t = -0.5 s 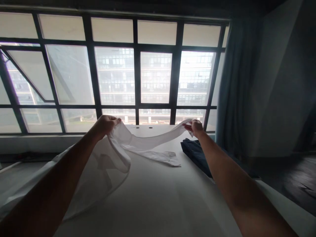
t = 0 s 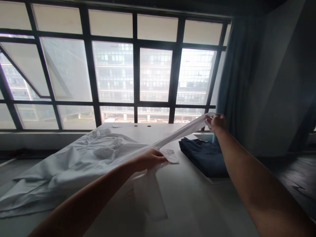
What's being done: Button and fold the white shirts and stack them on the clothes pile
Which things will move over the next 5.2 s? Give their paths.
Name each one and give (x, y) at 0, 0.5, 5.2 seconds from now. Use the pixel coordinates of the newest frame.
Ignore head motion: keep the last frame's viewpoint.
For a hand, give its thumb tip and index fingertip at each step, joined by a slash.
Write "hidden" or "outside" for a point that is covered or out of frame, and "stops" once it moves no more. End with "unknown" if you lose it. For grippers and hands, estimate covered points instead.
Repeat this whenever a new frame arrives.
white button-up shirt: (111, 170) (123, 179) (143, 204)
left hand: (168, 160)/(167, 166) (133, 196)/(137, 184) (141, 167)/(140, 165)
right hand: (215, 117)/(214, 114) (175, 156)/(172, 155) (143, 168)/(145, 167)

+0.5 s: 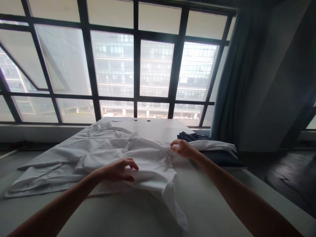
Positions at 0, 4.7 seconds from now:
white button-up shirt: (126, 165) (142, 188)
left hand: (134, 180)/(138, 171) (141, 158)/(140, 156)
right hand: (172, 147)/(170, 146) (143, 158)/(145, 157)

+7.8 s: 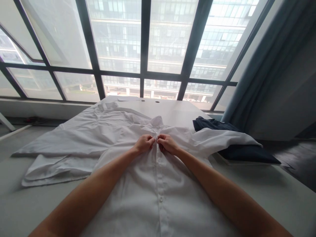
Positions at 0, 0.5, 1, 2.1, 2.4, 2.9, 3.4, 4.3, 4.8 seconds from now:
white button-up shirt: (157, 179) (158, 179) (156, 181) (157, 181) (157, 182) (158, 198) (158, 197) (159, 202) (159, 201)
left hand: (155, 139)/(153, 145) (156, 140)/(153, 145) (156, 141)/(153, 146) (154, 140)/(153, 145) (153, 144)/(154, 144) (152, 162)/(154, 162) (157, 167)/(151, 170) (163, 163)/(154, 168) (164, 159)/(155, 168)
right hand: (157, 141)/(157, 143) (155, 142)/(156, 142) (155, 142)/(156, 143) (155, 140)/(157, 145) (153, 141)/(157, 144) (152, 168)/(159, 169) (157, 160)/(161, 164) (159, 166)/(158, 169) (155, 163)/(156, 165)

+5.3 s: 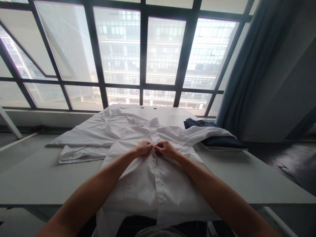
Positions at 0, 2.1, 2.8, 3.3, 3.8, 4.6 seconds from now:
white button-up shirt: (157, 174) (156, 160) stops
right hand: (154, 148)/(155, 152) (159, 126)/(156, 125) (153, 126)/(152, 126) (155, 122)/(155, 122) stops

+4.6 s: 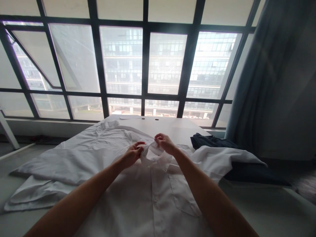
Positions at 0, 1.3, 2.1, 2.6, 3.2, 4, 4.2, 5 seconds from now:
white button-up shirt: (154, 199) (154, 202) (154, 204) (154, 204) (154, 204) (153, 198) (154, 196) (154, 181)
left hand: (145, 147)/(144, 144) (139, 143)/(138, 145) (152, 153)/(150, 157) (154, 157)/(151, 157) (155, 157)/(154, 159) (141, 138)/(141, 140) (143, 131)/(143, 137) (139, 131)/(135, 134)
right hand: (153, 140)/(154, 139) (157, 147)/(162, 147) (163, 140)/(162, 136) unknown

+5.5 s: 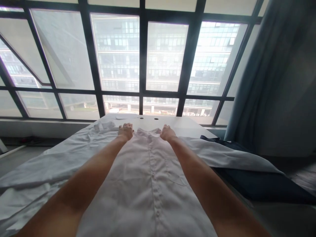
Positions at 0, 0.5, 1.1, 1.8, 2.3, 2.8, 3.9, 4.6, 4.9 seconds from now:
white button-up shirt: (155, 186) (156, 211) (154, 208) (156, 228) (158, 230) outside (163, 203) (166, 210) (163, 207)
left hand: (134, 131)/(133, 128) (131, 163)/(129, 155) (64, 161)/(56, 163) (94, 133)/(90, 133) (128, 180)/(125, 173) (118, 186)/(122, 177) (138, 151)/(133, 149) (133, 137)/(131, 141) (127, 138)/(124, 139)
right hand: (160, 132)/(163, 128) (155, 165)/(157, 156) (168, 168)/(168, 160) (169, 167)/(168, 160) (166, 174)/(165, 163) (224, 207)/(200, 198) outside (184, 208)/(189, 212) (190, 228)/(188, 214)

